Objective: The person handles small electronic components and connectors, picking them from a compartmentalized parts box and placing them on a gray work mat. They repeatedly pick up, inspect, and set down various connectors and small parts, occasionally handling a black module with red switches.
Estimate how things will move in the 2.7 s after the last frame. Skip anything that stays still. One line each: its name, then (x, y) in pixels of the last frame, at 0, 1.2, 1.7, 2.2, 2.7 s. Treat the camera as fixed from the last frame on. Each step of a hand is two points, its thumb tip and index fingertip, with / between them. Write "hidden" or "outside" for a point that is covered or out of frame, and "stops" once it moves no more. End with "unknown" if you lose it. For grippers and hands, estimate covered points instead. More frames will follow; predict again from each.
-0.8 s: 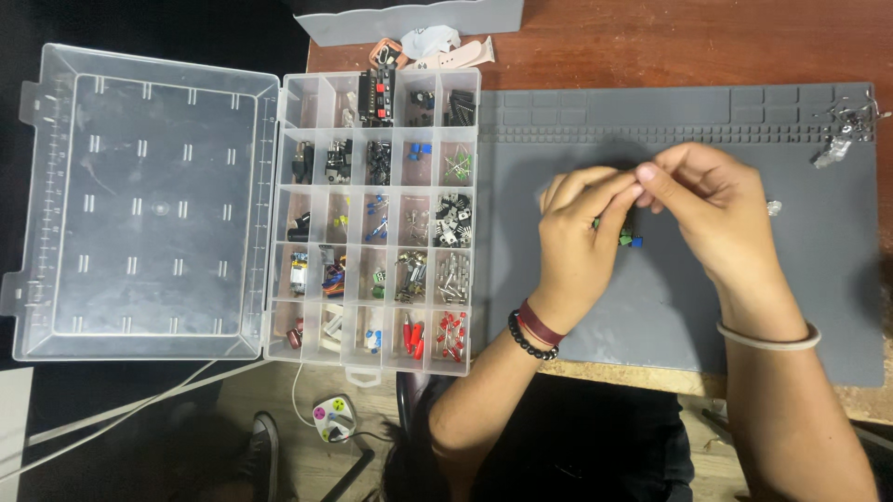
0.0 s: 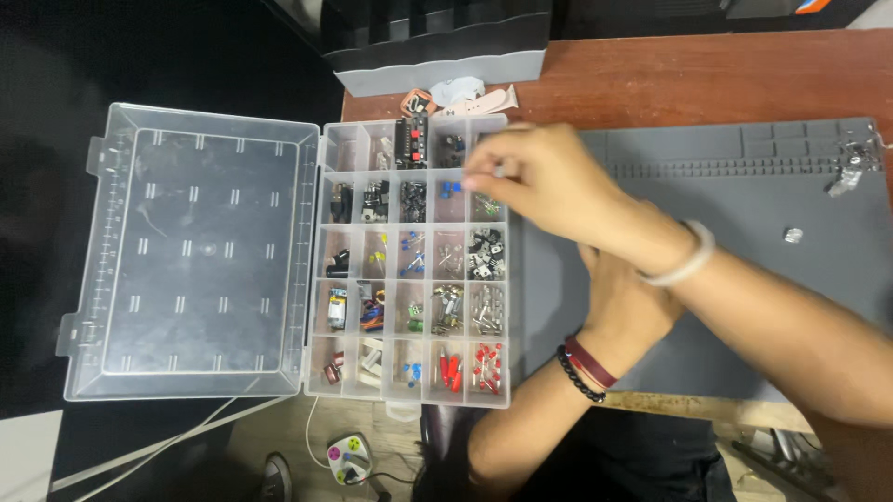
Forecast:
small silver metal connector: (793, 234) hidden (700, 215) hidden hidden
left hand: (678, 285)/(660, 233) (668, 249)/(664, 241) (644, 233)/(662, 211) (656, 223)/(666, 195) (664, 220)/(671, 206)
right hand: (476, 192)/(472, 184) (751, 251)/(756, 228) (702, 226)/(716, 212) (656, 218)/(664, 206) (675, 212)/(673, 194)

